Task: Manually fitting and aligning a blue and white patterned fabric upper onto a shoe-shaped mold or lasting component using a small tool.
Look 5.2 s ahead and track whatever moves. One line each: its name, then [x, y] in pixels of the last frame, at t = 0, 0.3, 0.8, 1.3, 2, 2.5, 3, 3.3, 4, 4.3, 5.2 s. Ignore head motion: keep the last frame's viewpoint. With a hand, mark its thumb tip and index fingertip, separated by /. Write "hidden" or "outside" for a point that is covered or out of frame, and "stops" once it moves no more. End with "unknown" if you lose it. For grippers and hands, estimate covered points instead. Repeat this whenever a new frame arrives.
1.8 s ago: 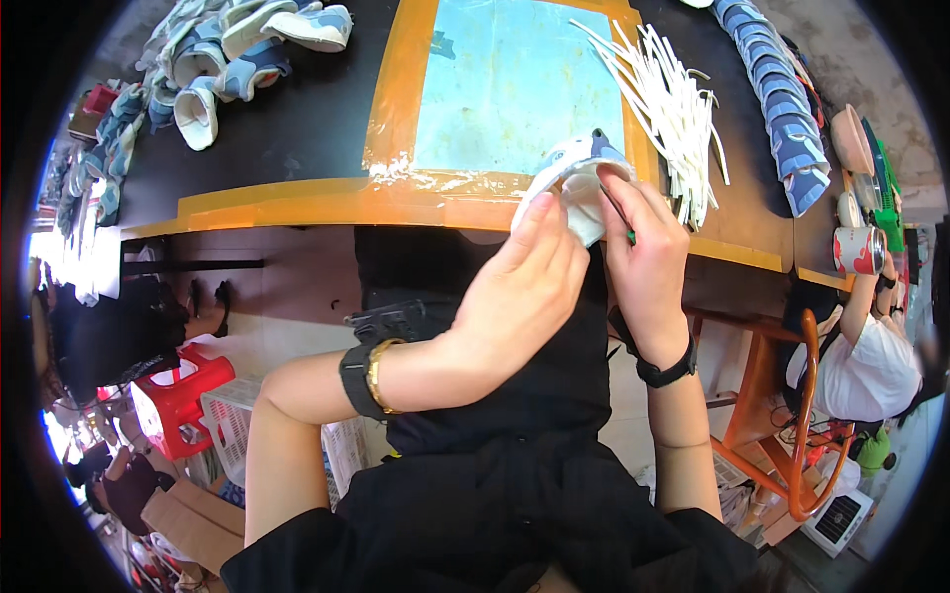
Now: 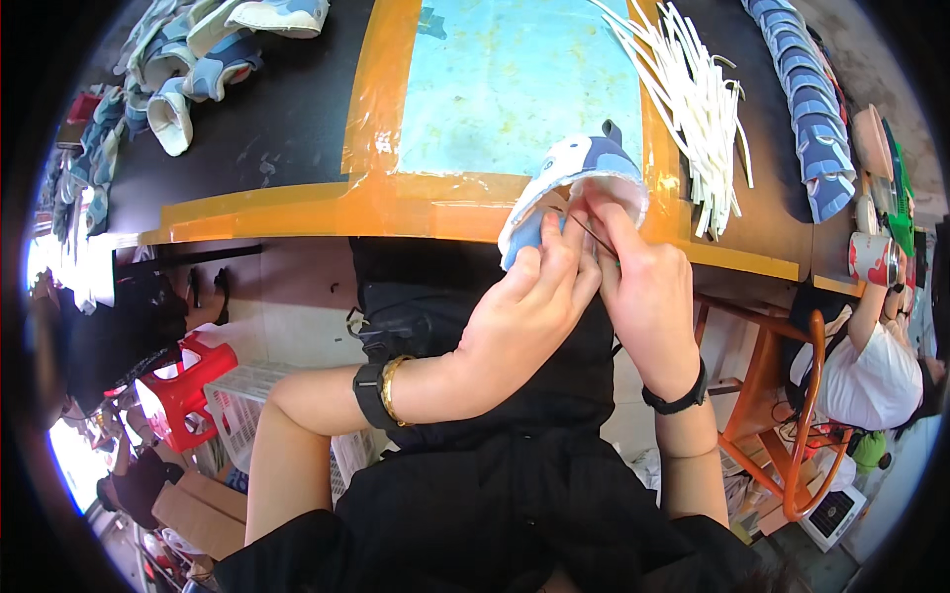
blue and white shoe upper: [576, 190] [578, 187] [576, 186] [574, 188] [579, 184] [556, 169] [511, 193] [517, 197] [516, 201] [532, 147] [557, 165]
green-handled awl: [600, 243] [626, 253] [625, 256] [617, 256] [612, 238] [700, 311] [631, 272] [589, 290] [594, 286] [693, 304] [577, 218]
left hand: [556, 276]/[567, 241] [558, 282]/[568, 250] [563, 276]/[563, 257] [560, 280]/[563, 266] [560, 273]/[567, 249] [573, 251]/[573, 218] [480, 264]/[474, 250] [520, 231]/[532, 176] [516, 209]/[531, 167] [532, 228]/[565, 172] [539, 274]/[551, 221]
right hand: [597, 238]/[590, 195] [600, 237]/[607, 191] [597, 236]/[598, 196] [598, 245]/[587, 202] [608, 221]/[610, 204] [649, 269]/[649, 252] [543, 240]/[568, 214] [521, 260]/[546, 257] [538, 265]/[552, 260] [680, 252]/[677, 227] [576, 208]/[578, 192]

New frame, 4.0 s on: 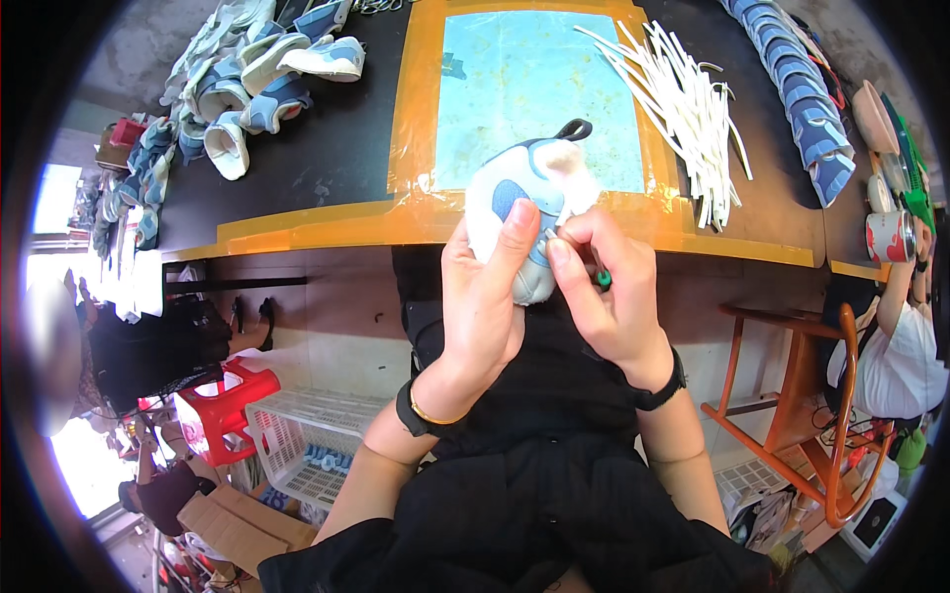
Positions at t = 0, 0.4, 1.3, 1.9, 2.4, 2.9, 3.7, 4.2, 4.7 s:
blue and white shoe upper: [527, 202] [542, 163] [567, 178] stops
green-handled awl: [600, 270] [693, 281] [588, 222] [613, 191] [614, 217] [612, 189] [612, 188] [606, 195] [618, 194]
left hand: [524, 204]/[537, 175] [549, 233]/[571, 181] [561, 278]/[567, 227] [556, 269]/[563, 233] [555, 267]/[567, 238] [561, 262]/[568, 239] [562, 258]/[567, 236] [562, 260]/[564, 239] [566, 249]/[577, 214]
right hand: [551, 255]/[562, 250] [675, 235]/[669, 213] [587, 214]/[586, 199] [596, 189]/[598, 174] [599, 208]/[593, 188] [608, 189]/[594, 174] [608, 186]/[596, 173] [598, 189]/[592, 170] [611, 189]/[604, 169]

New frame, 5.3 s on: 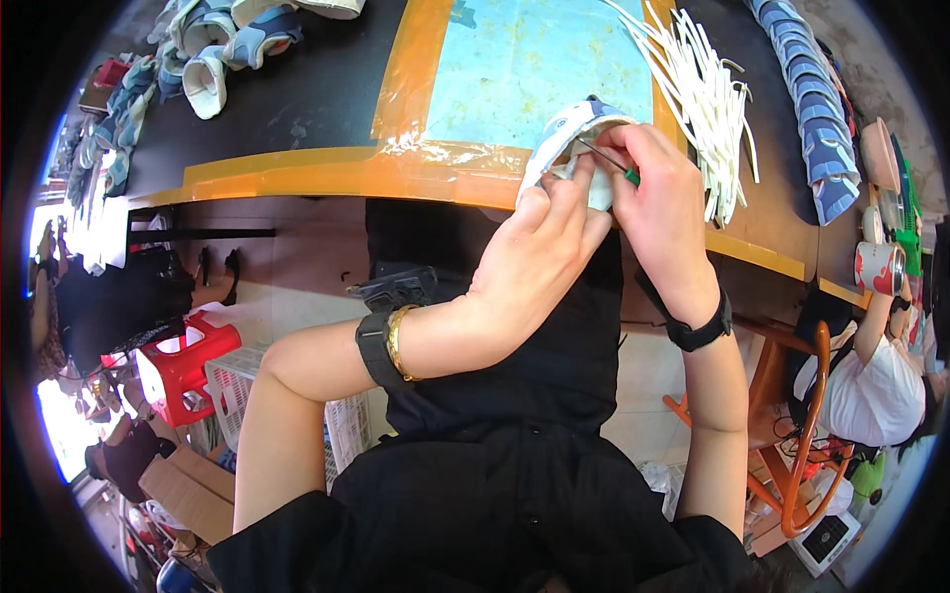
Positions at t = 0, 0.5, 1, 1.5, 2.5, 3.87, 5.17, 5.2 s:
blue and white shoe upper: [576, 145] [577, 141] [576, 137] [581, 154] [569, 201] [551, 157] stops
green-handled awl: [617, 166] [618, 161] [620, 157] [640, 155] [689, 151] hidden [664, 220] [664, 219]
left hand: [556, 223]/[567, 202] [553, 228]/[572, 207] [558, 223]/[585, 185] [532, 229]/[554, 207] [554, 183]/[589, 149] [510, 145]/[558, 111] [515, 139]/[558, 102] [514, 137]/[560, 103]
right hand: [616, 161]/[611, 145] [614, 158]/[608, 141] [611, 151]/[608, 137] [604, 201]/[584, 173] [660, 131]/[628, 135] [655, 197]/[651, 158] [590, 213]/[607, 202] [592, 218]/[610, 207]

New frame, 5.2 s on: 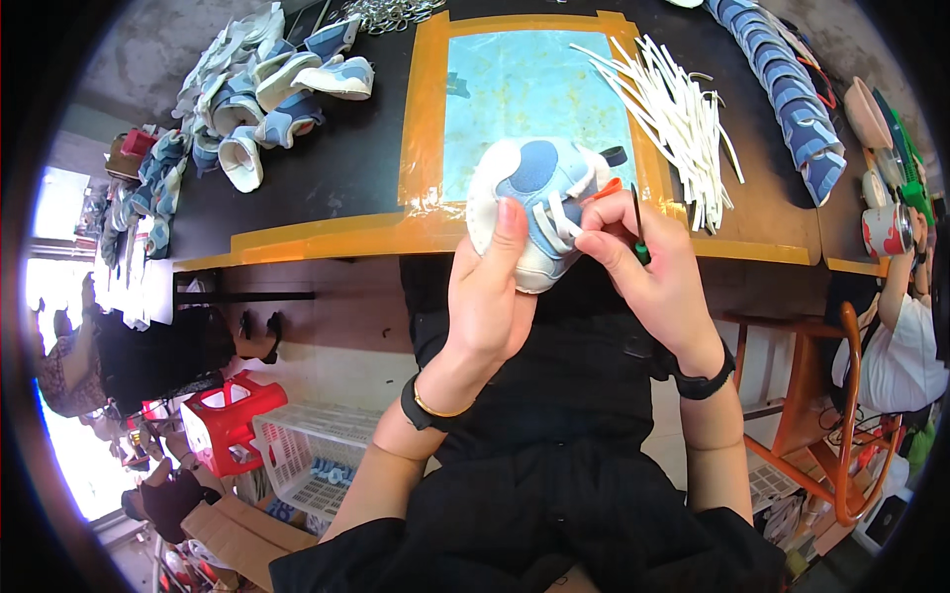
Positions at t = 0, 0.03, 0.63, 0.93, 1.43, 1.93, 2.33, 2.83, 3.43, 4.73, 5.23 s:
blue and white shoe upper: [536, 211] [537, 209] [543, 205] [542, 205] [615, 212] [695, 255] outside outside outside outside outside
green-handled awl: [640, 237] [640, 236] hidden hidden hidden hidden hidden hidden hidden [652, 294] [556, 367]
blue and white shoe upper: [335, 79] [335, 79] [335, 79] [335, 79] [335, 79] [335, 79] [335, 79] [335, 79] [335, 79] [384, 37] outside
left hand: [505, 196]/[539, 158] [505, 195]/[540, 157] [492, 192]/[542, 162] [494, 205]/[528, 174] [585, 202]/[613, 176] [569, 372]/[584, 353] [471, 280]/[465, 252] [487, 282]/[487, 264] [486, 276]/[474, 251] [346, 38]/[372, 26] outside
right hand: [577, 244]/[591, 232] [579, 247]/[593, 235] [637, 203]/[626, 176] [622, 240]/[638, 172] [684, 206]/[643, 206] [714, 242]/[714, 250] outside outside outside/[706, 3] [631, 304]/[603, 306] [481, 349]/[468, 341]

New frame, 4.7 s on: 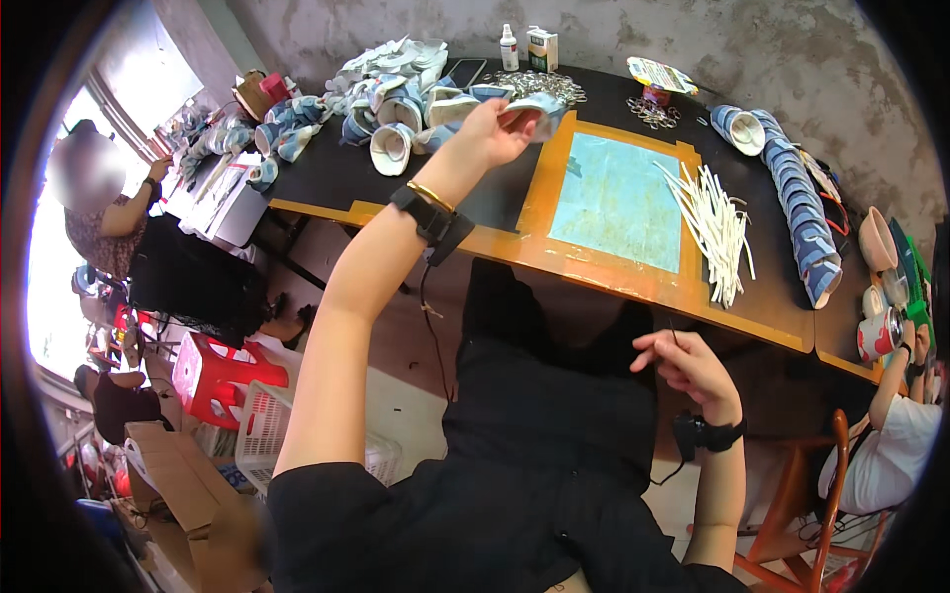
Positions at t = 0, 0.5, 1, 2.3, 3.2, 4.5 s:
green-handled awl: [675, 338] [616, 336] [643, 278] [612, 293] [607, 334] [608, 317]
blue and white shoe upper: [534, 114] [693, 127] [645, 197] [623, 188] stops
left hand: [503, 102]/[523, 102] [652, 100]/[673, 115] [637, 201]/[627, 192] [672, 346]/[671, 337] [677, 230]/[677, 229] [655, 164]/[659, 167]
right hand: [659, 341]/[638, 345] [568, 317]/[567, 302] [620, 261]/[616, 249] [578, 279]/[577, 276] [585, 306]/[595, 293] [587, 290]/[590, 282]

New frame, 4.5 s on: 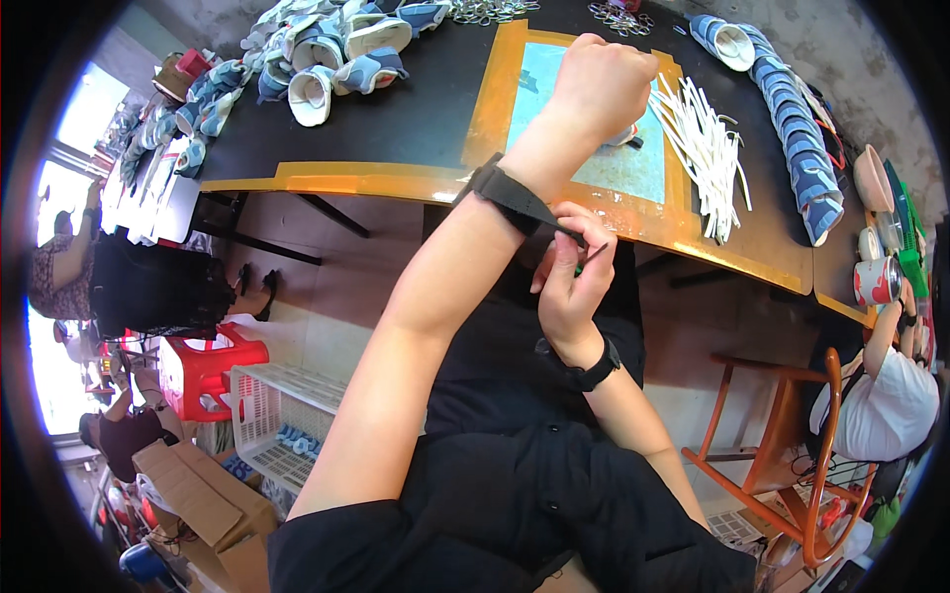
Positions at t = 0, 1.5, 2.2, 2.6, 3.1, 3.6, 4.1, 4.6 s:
green-handled awl: [586, 261] [613, 239] hidden hidden hidden hidden hidden hidden
left hand: [637, 74]/[641, 77] [686, 192]/[689, 192] [649, 117]/[654, 119] [635, 119]/[637, 116] [625, 91]/[629, 93] [631, 76]/[630, 83] [640, 82]/[638, 89] [646, 144]/[646, 149]
right hand: [560, 229]/[562, 220] [560, 224]/[571, 205] [558, 257]/[553, 233] [539, 261]/[530, 234] [536, 258]/[534, 232] [555, 256]/[540, 231] [540, 264]/[532, 249] [562, 276]/[552, 259]

